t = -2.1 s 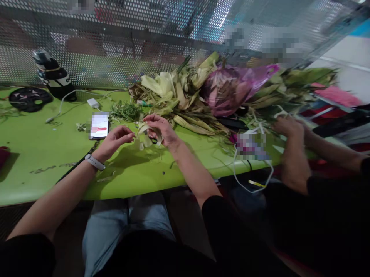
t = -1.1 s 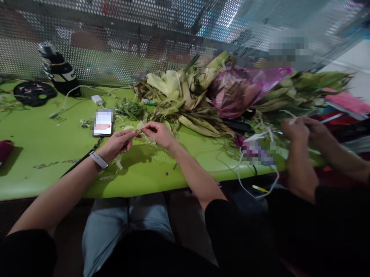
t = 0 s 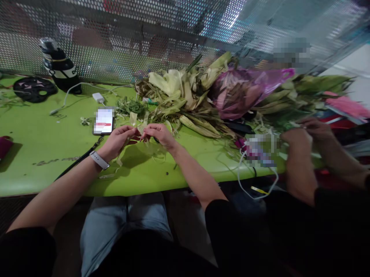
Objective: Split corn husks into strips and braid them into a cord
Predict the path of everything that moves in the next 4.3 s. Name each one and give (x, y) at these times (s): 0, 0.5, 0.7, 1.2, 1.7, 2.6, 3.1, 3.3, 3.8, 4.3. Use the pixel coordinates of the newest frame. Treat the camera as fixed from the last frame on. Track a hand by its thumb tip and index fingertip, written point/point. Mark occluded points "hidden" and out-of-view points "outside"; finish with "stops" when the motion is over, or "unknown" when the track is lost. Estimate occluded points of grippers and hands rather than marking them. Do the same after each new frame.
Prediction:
pale green corn husk strips: (139, 132) (133, 134) (135, 135) (135, 133) (136, 131) (138, 135) (137, 133) (139, 132) (142, 139) (143, 139)
left hand: (139, 130)/(137, 133) (133, 127)/(133, 129) (135, 127)/(133, 129) (136, 128)/(132, 129) (134, 127)/(131, 127) (136, 129)/(132, 133) (137, 130)/(134, 134) (136, 130)/(135, 134) (143, 142)/(145, 137) (146, 140)/(147, 143)
right hand: (144, 129)/(143, 138) (136, 141)/(138, 139) (130, 144)/(135, 144) (134, 145)/(136, 144) (139, 132)/(143, 136) (138, 131)/(142, 136) (135, 136)/(141, 137) (141, 132)/(146, 134) (144, 132)/(144, 132) (144, 130)/(139, 122)

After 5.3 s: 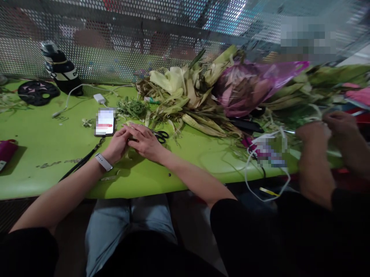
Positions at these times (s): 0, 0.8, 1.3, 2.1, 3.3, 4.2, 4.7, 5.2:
pale green corn husk strips: (128, 127) (138, 130) (138, 131) (142, 132) (135, 136) (141, 129) (141, 130) (143, 133)
left hand: (135, 130)/(136, 129) (137, 131)/(134, 129) (139, 133)/(138, 132) (141, 136)/(141, 132) (133, 128)/(134, 131) (143, 136)/(144, 136) (144, 138)/(144, 136) (142, 137)/(141, 135)
right hand: (132, 144)/(129, 146) (138, 136)/(137, 134) (139, 134)/(140, 135) (143, 129)/(145, 132) (140, 137)/(137, 137) (142, 132)/(143, 132) (141, 131)/(141, 132) (145, 132)/(149, 133)

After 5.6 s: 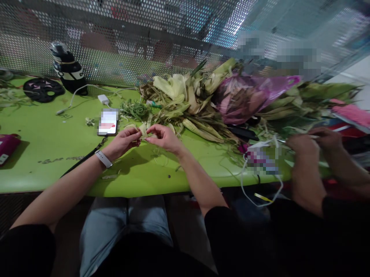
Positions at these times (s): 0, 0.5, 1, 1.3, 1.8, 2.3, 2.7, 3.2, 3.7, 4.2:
pale green corn husk strips: (143, 132) (142, 130) (143, 130) (141, 132) (142, 133) (143, 132) (144, 134) (145, 137) (142, 134) (146, 145)
left hand: (144, 136)/(142, 135) (147, 140)/(145, 142) (145, 137)/(144, 138) (145, 138)/(143, 140) (143, 137)/(143, 138) (143, 138)/(145, 138) (145, 136)/(145, 137) (144, 138)/(141, 142) (142, 135)/(137, 139) (148, 155)/(144, 157)
right hand: (145, 140)/(146, 136) (143, 132)/(143, 131) (143, 130)/(144, 132) (143, 133)/(145, 133) (144, 137)/(146, 135) (141, 132)/(147, 135) (142, 130)/(145, 135) (144, 126)/(142, 136) (145, 128)/(147, 135) (138, 139)/(142, 140)

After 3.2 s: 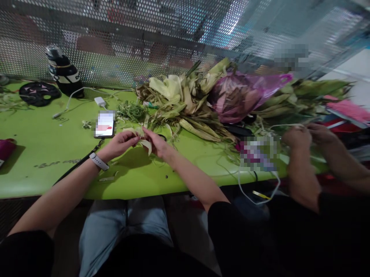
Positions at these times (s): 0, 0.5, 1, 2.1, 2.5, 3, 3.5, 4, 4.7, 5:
pale green corn husk strips: (142, 138) (139, 136) (142, 147) (144, 141) (141, 136) (141, 135) (141, 136) (141, 132) stops
left hand: (140, 140)/(137, 144) (138, 136)/(133, 141) (145, 157)/(141, 158) (142, 143)/(139, 144) (141, 141)/(137, 139) (141, 144)/(138, 139) (139, 144)/(137, 138) (135, 134)/(133, 130) (137, 138)/(135, 132) (139, 141)/(137, 134)
right hand: (140, 128)/(139, 138) (141, 130)/(143, 136) (134, 141)/(139, 142) (151, 145)/(151, 141) (142, 142)/(143, 139) (139, 142)/(143, 139) (141, 140)/(146, 140) (144, 140)/(148, 138) (144, 131)/(147, 130) (143, 133)/(147, 128)

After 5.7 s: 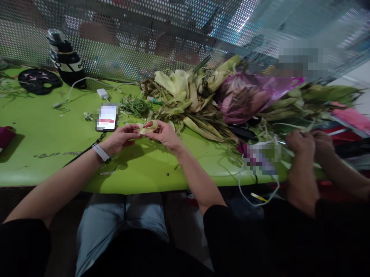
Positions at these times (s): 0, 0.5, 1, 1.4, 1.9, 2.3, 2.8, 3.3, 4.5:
left hand: (142, 136)/(140, 129) (142, 136)/(140, 128) (141, 136)/(140, 128) (141, 135)/(141, 126) (142, 135)/(142, 125) (142, 134)/(141, 124) (138, 131)/(139, 123) (138, 132)/(138, 125) (141, 144)/(144, 137)
right hand: (144, 135)/(145, 127) (144, 134)/(146, 129) (145, 132)/(146, 131) (145, 132)/(146, 129) (144, 132)/(146, 130) (144, 132)/(146, 127) (143, 134)/(145, 125) (148, 128)/(150, 123) (151, 123)/(156, 123)

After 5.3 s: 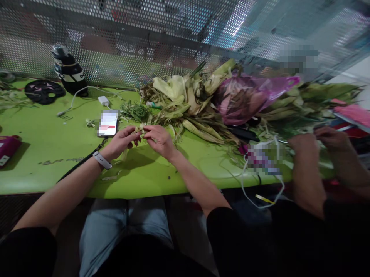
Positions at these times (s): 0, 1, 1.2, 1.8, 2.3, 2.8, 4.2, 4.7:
left hand: (142, 135)/(140, 136) (147, 139)/(147, 145) (148, 142)/(147, 144) (145, 139)/(142, 133) (145, 139)/(142, 139) (142, 134)/(138, 133) stops
right hand: (146, 138)/(144, 141) (143, 133)/(143, 132) (144, 131)/(143, 131) (145, 137)/(143, 137) (151, 129)/(147, 129) (143, 140)/(143, 139) stops

